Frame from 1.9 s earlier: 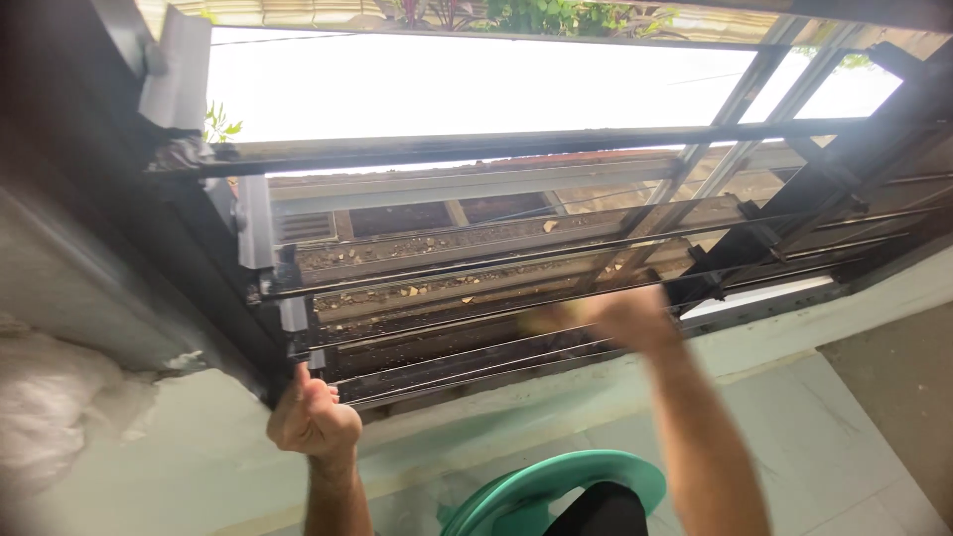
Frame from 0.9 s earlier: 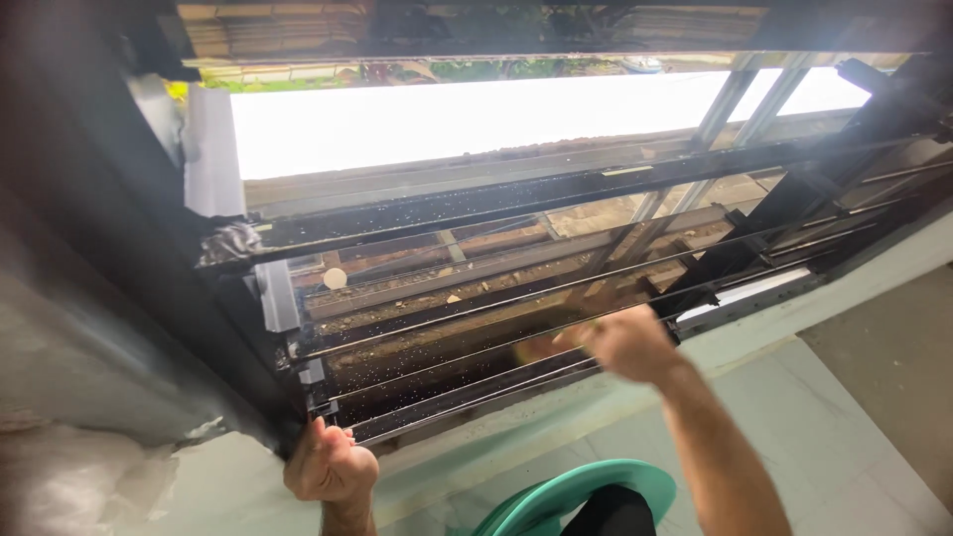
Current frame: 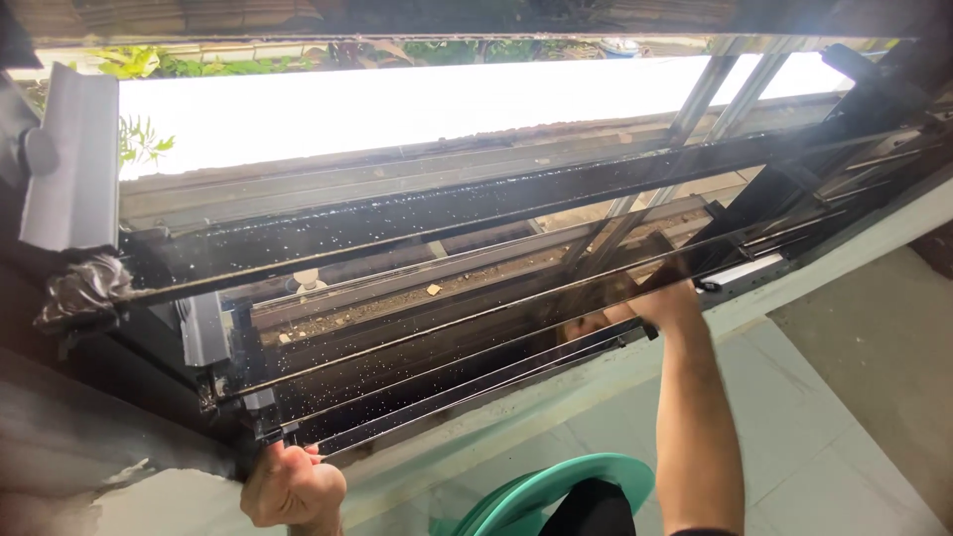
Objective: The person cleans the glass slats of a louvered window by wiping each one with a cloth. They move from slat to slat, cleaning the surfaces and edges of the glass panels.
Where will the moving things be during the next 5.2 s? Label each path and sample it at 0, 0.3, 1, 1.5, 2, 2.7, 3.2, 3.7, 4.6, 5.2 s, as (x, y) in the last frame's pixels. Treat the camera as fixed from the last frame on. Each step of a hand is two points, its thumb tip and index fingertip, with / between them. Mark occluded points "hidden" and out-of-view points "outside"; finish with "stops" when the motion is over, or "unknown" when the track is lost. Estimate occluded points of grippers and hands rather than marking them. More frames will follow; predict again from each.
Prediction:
yellow cloth with black trim: (643, 302) (672, 293) (500, 361) (657, 297) (516, 363) (314, 432) hidden hidden (423, 400) (333, 403)
left hand: (285, 456)/(303, 451) (285, 453)/(290, 431) (282, 456)/(277, 426) (293, 450)/(277, 419) (294, 459)/(277, 424) (283, 467)/(270, 433) (284, 463)/(271, 429) (279, 459)/(277, 426) (272, 447)/(262, 404) (265, 456)/(264, 419)
right hand: (615, 272)/(617, 255) (612, 302)/(615, 280) (501, 368)/(494, 366) (628, 276)/(620, 279) (523, 373)/(506, 362) (302, 458)/(311, 445) (312, 434)/(320, 417) (510, 343)/(513, 337) (414, 443)/(410, 385) (350, 418)/(342, 402)

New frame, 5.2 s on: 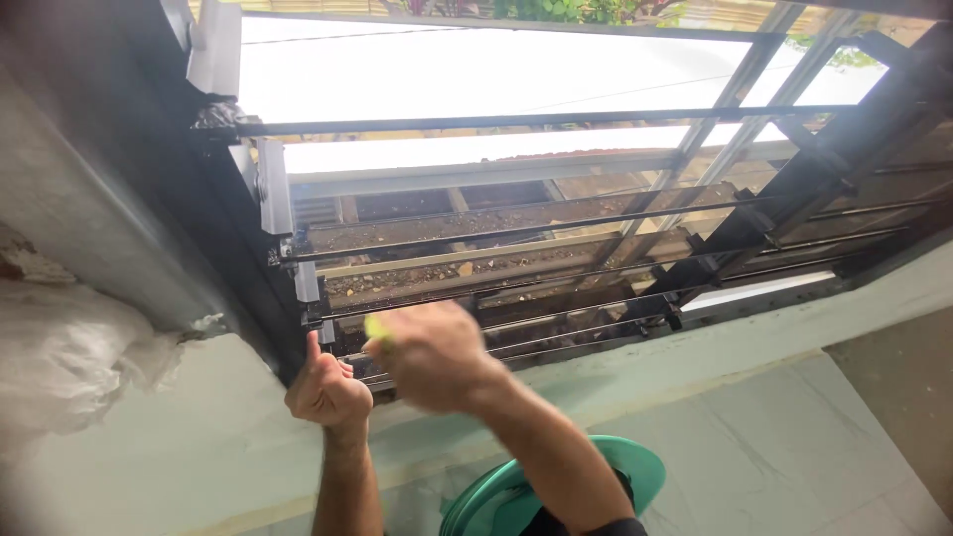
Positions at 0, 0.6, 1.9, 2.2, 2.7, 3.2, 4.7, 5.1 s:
yellow cloth with black trim: (381, 328) (382, 350) (385, 352) (649, 283) (512, 311) (479, 330) (366, 338) (346, 357)
left hand: (322, 362)/(324, 334) (332, 370)/(322, 339) (326, 370)/(333, 352) (320, 370)/(341, 367) (317, 363)/(339, 363) (324, 366)/(347, 373) (343, 365)/(341, 345) (328, 362)/(343, 335)
right hand: (393, 341)/(388, 329) (391, 359)/(390, 337) (394, 389)/(381, 340) (622, 279)/(624, 271) (517, 319)/(514, 302) (485, 352)/(483, 316) (373, 348)/(374, 336) (342, 407)/(334, 353)

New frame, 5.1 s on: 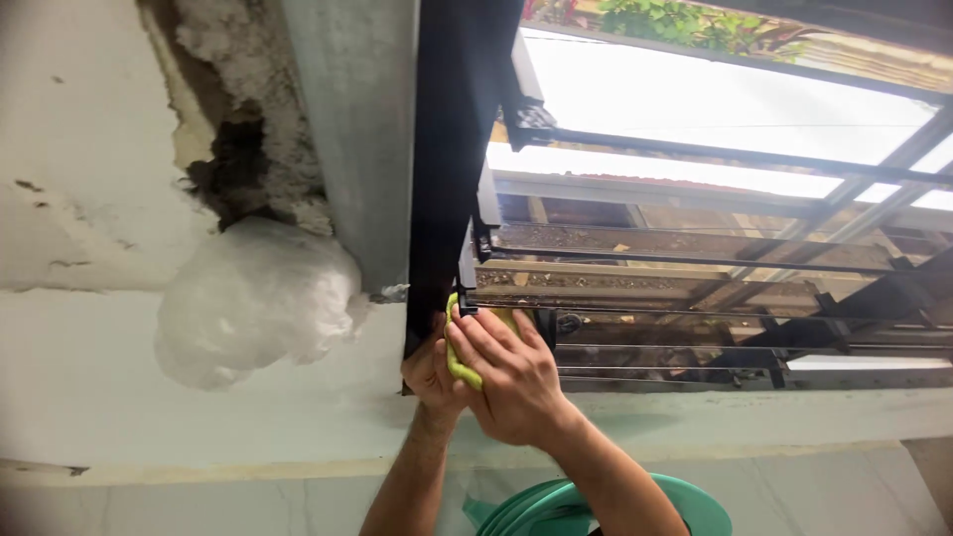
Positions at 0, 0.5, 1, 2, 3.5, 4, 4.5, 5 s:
yellow cloth with black trim: (468, 339) (449, 313) (810, 326) (615, 472) (739, 347) (736, 348) (692, 366) (655, 365)
left hand: (434, 339)/(449, 316) (437, 341)/(448, 327) (426, 342)/(426, 315) (608, 464)/(610, 449) (457, 379)/(478, 375) (458, 370)/(468, 356) (462, 365)/(471, 359) (469, 360)/(476, 366)
right hand: (458, 387)/(456, 333) (454, 314)/(472, 332) (819, 324)/(803, 310) outside (721, 331)/(709, 331) (729, 322)/(718, 319) (664, 363)/(664, 366) (641, 365)/(643, 360)

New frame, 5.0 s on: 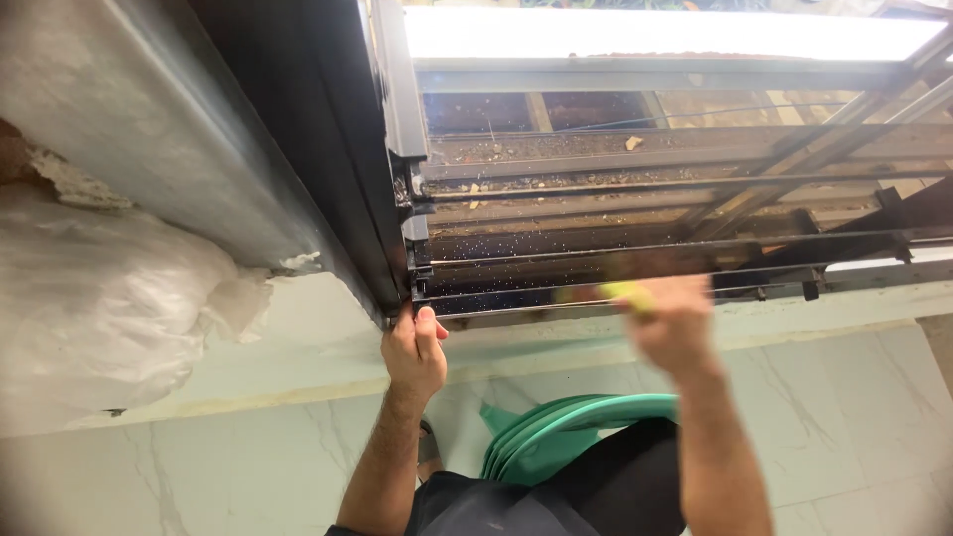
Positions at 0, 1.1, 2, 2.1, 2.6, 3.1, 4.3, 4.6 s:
yellow cloth with black trim: (631, 296) (584, 286) (521, 302) (554, 287) (419, 332) (620, 281) (420, 322) (430, 323)
left hand: (424, 310)/(436, 315) (407, 301)/(422, 304) (405, 307)/(418, 306) (404, 308)/(419, 318) (406, 311)/(417, 307) (409, 309)/(423, 321) (407, 318)/(427, 312) (401, 307)/(431, 316)
right hand: (615, 297)/(618, 291) (590, 289)/(584, 266) (517, 317)/(501, 286) (527, 282)/(492, 276) (414, 348)/(410, 313) (597, 265)/(619, 265) (389, 345)/(409, 335) (432, 291)/(434, 285)

